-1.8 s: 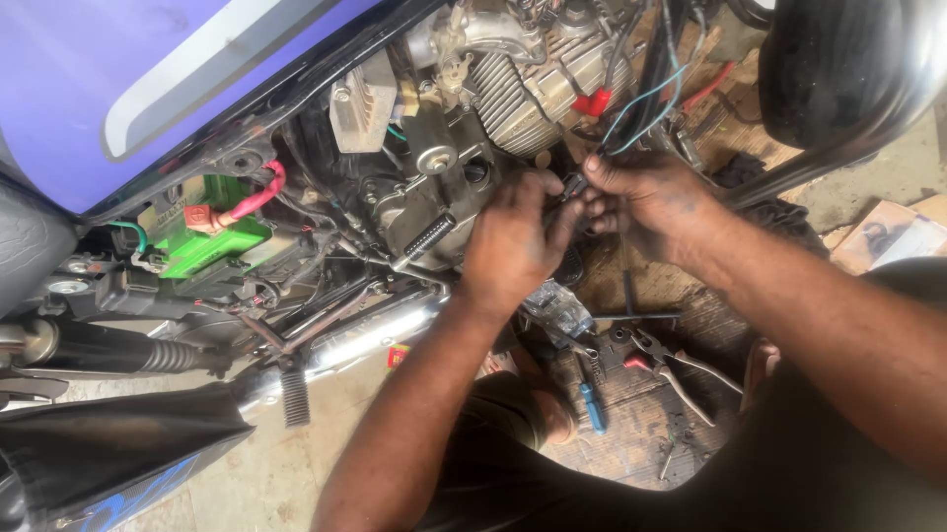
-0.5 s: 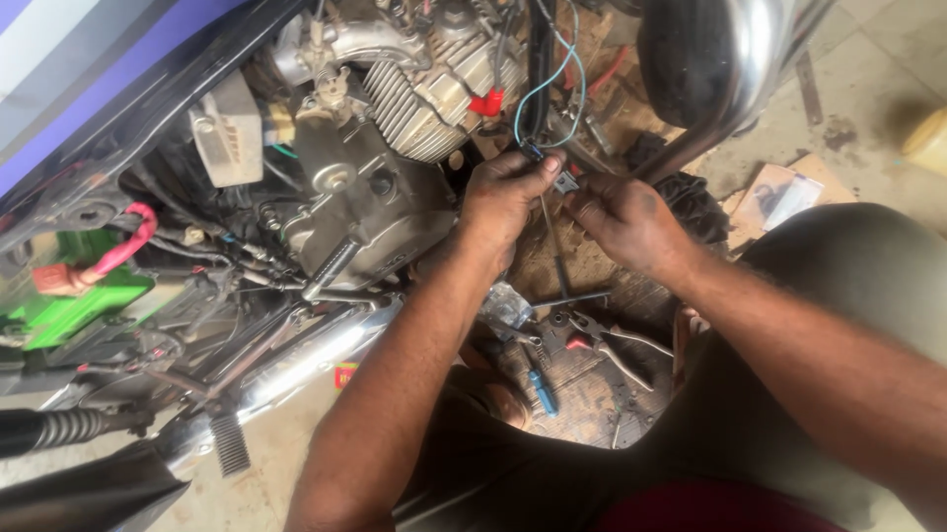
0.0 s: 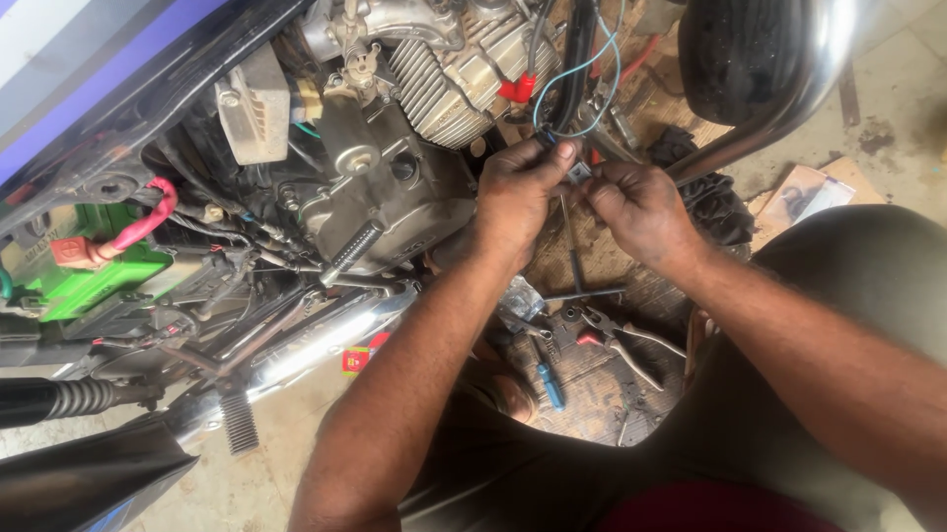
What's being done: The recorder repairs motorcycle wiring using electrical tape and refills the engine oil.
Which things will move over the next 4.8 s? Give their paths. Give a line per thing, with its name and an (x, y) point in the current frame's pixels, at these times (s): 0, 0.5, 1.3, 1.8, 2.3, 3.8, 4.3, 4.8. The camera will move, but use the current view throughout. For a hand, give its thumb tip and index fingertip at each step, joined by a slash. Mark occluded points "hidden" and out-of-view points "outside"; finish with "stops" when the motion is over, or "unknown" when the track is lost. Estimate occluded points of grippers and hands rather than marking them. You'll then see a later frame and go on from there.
blue-green wires with black connector: (539, 115) (547, 108) (534, 115) (516, 123) (517, 136) (507, 165) (506, 165) (518, 149)
small black plug-in electrical part: (579, 171) (581, 173) (577, 177) (580, 185) (575, 194) (552, 224) (550, 228) (580, 220)
left hand: (567, 145)/(581, 146) (570, 141)/(582, 146) (551, 205)/(547, 186) (548, 194)/(559, 162) (564, 210)/(553, 184) (541, 235)/(532, 217) (540, 242)/(534, 216) (524, 237)/(539, 212)
right hand: (590, 184)/(582, 197) (593, 187)/(583, 208) (595, 191)/(598, 195) (589, 207)/(597, 190) (590, 204)/(588, 198) (567, 246)/(558, 219) (557, 252)/(553, 227) (606, 227)/(579, 224)

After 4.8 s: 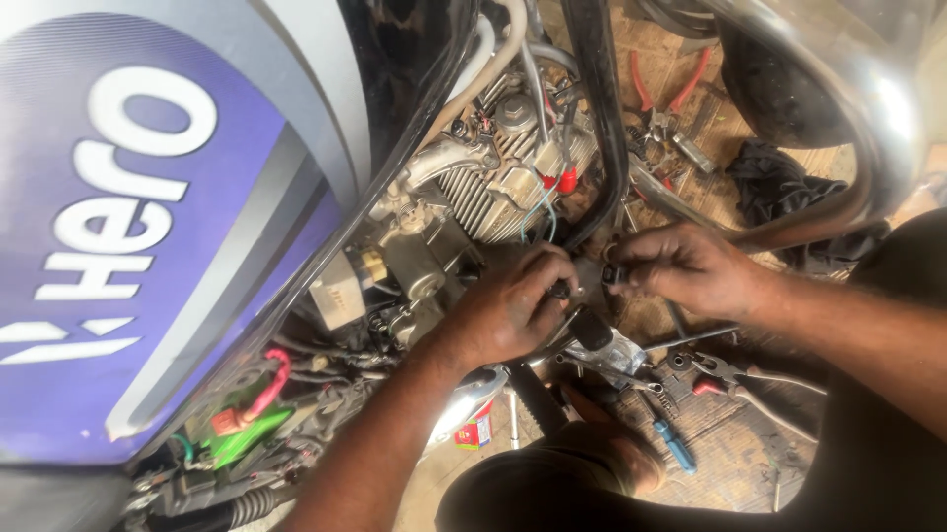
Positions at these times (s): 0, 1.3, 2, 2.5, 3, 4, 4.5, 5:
blue-green wires with black connector: (539, 225) (547, 208) (552, 191) (545, 192) (527, 219) hidden hidden (526, 263)
small black plug-in electrical part: (614, 275) (639, 271) hidden hidden hidden hidden hidden hidden
kick-start lever with ribbed pedal: (404, 359) (404, 359) (404, 359) (404, 359) (404, 359) (414, 320) (431, 490) (409, 478)
left hand: (560, 305)/(569, 282) (556, 256)/(522, 200) (574, 245)/(536, 187) (550, 223)/(563, 214) (541, 251)/(508, 216) (456, 315)/(408, 310) (462, 520)/(435, 510) (531, 311)/(496, 285)
right hand: (642, 279)/(615, 278) (657, 279)/(611, 260) (631, 307)/(628, 283) (626, 320)/(625, 285) (653, 334)/(649, 285) (648, 326)/(628, 289) (775, 385)/(767, 351) (741, 333)/(746, 304)

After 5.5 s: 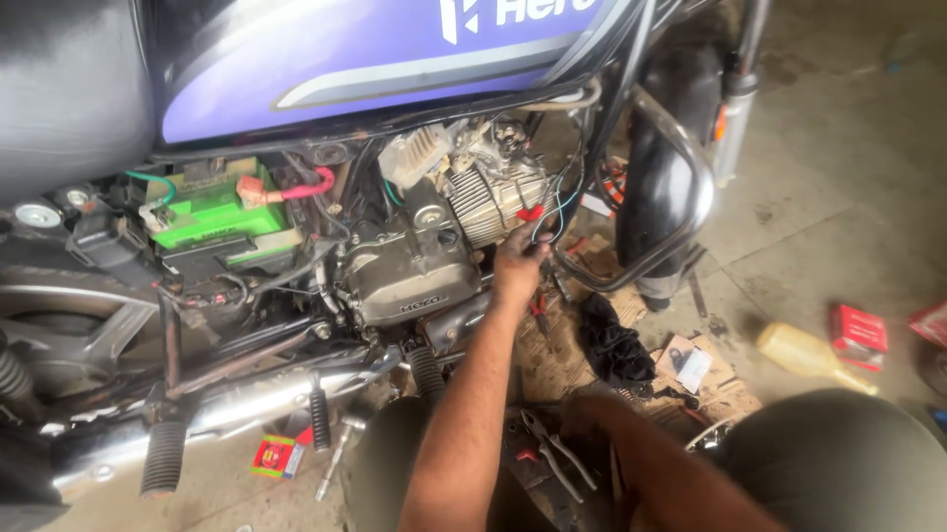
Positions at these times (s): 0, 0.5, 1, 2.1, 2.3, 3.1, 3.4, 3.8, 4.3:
blue-green wires with black connector: (550, 211) (555, 208) (555, 214) (576, 180) (582, 185) (582, 147) (581, 143) (562, 141) (554, 154)
left hand: (548, 247)/(540, 219) (546, 239)/(545, 214) (549, 248)/(548, 215) (592, 207)/(559, 158) (591, 222)/(586, 192) (561, 174)/(560, 174) (560, 169)/(562, 163) (549, 166)/(552, 159) (547, 178)/(546, 169)
right hand: (570, 388)/(581, 379) (617, 187)/(598, 170) (620, 200)/(587, 177) (599, 169)/(593, 157) (604, 152)/(602, 141) (613, 135)/(619, 122) (617, 136)/(614, 123) (601, 152)/(596, 136) (598, 153)/(616, 126)

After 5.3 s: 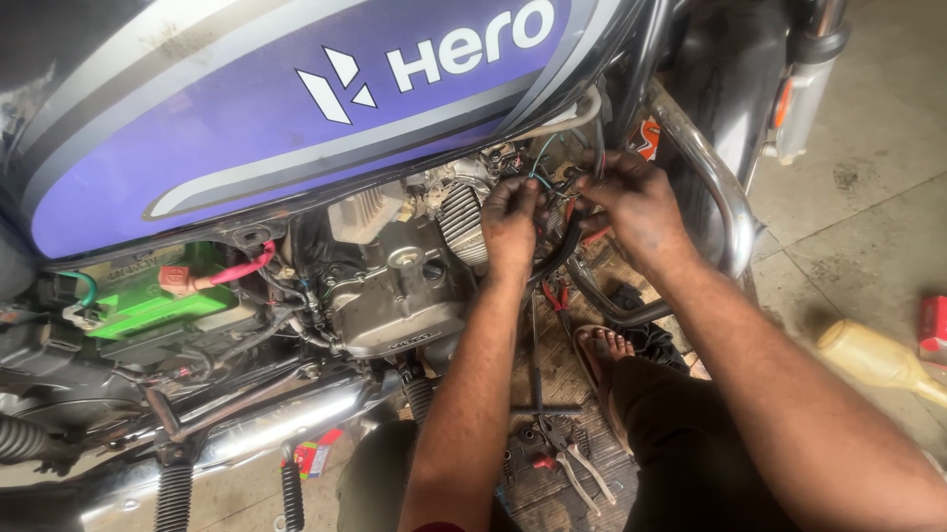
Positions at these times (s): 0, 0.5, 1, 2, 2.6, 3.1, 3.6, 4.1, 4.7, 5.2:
blue-green wires with black connector: (542, 166) (530, 183) (513, 223) (510, 230) (523, 200) (514, 210) (498, 223) (521, 214) (571, 194) (569, 198)
left hand: (533, 185)/(539, 184) (526, 192)/(535, 186) (497, 248)/(507, 234) (488, 243)/(501, 241) (492, 208)/(516, 203) (491, 212)/(507, 207) (476, 236)/(489, 237) (507, 230)/(515, 233) (560, 190)/(560, 191) (556, 225)/(555, 203)
right hand: (584, 181)/(584, 164) (572, 193)/(582, 177) (567, 225)/(554, 164) (605, 210)/(581, 199) (580, 217)/(588, 220) (581, 216)/(566, 205) (545, 230)/(538, 207) (539, 220)/(545, 214) (584, 197)/(572, 212) (580, 204)/(572, 208)

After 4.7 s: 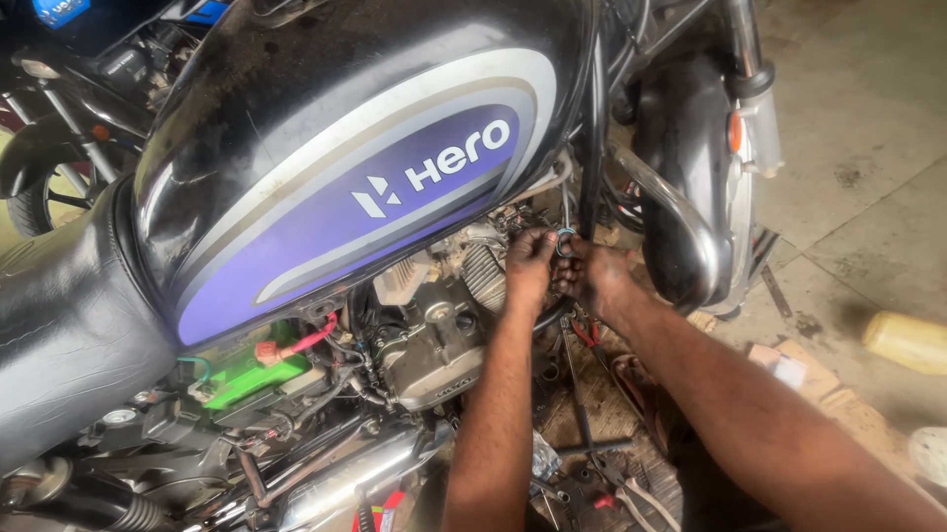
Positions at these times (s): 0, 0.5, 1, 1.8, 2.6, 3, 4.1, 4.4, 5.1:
left hand: (552, 234)/(554, 235) (554, 265)/(550, 246) (562, 264)/(558, 239) (563, 240)/(563, 236) (562, 237)/(562, 231) (561, 261)/(551, 251) unknown
right hand: (574, 238)/(564, 252) (574, 242)/(566, 248) (579, 245)/(572, 247) (575, 262)/(575, 266) (580, 255)/(576, 250) (582, 270)/(578, 263) (603, 401)/(589, 370) (572, 387)/(564, 366) (571, 395)/(573, 393)

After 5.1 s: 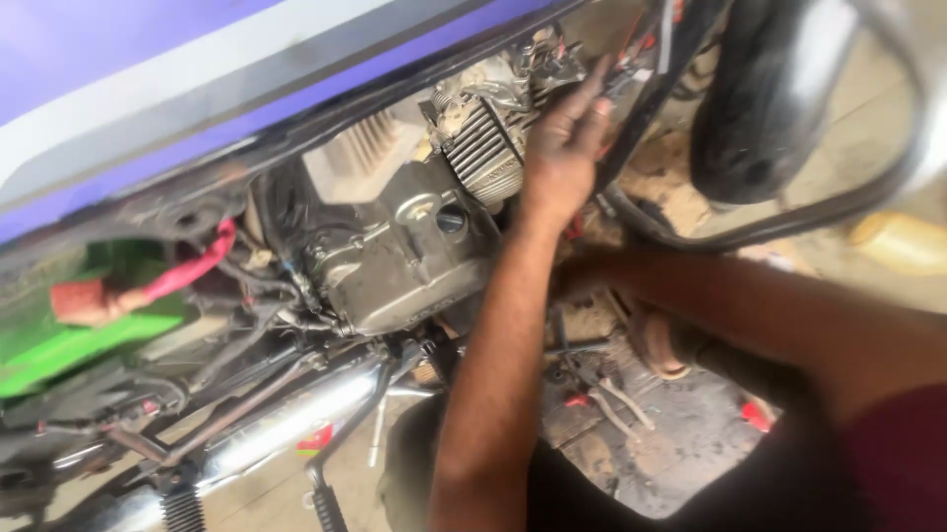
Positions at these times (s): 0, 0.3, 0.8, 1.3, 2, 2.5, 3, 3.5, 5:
roll of black electrical tape: hidden (665, 320) (765, 256) (778, 298) (775, 275) (743, 241) (734, 249) (718, 248) (717, 259)
left hand: (607, 104)/(605, 61) (630, 76)/(628, 26) (703, 175)/(712, 100) (734, 317)/(763, 270) (737, 306)/(757, 251) (754, 297)/(750, 273) (737, 291)/(755, 275) (738, 296)/(735, 276) (729, 299)/(741, 274)
right hand: (559, 329)/(559, 323) (692, 335)/(668, 335) (804, 300)/(760, 268) (817, 321)/(813, 270) (822, 308)/(874, 265) (825, 268)/(794, 243) (802, 263)/(805, 249) (815, 268)/(816, 214) (786, 290)/(801, 276)

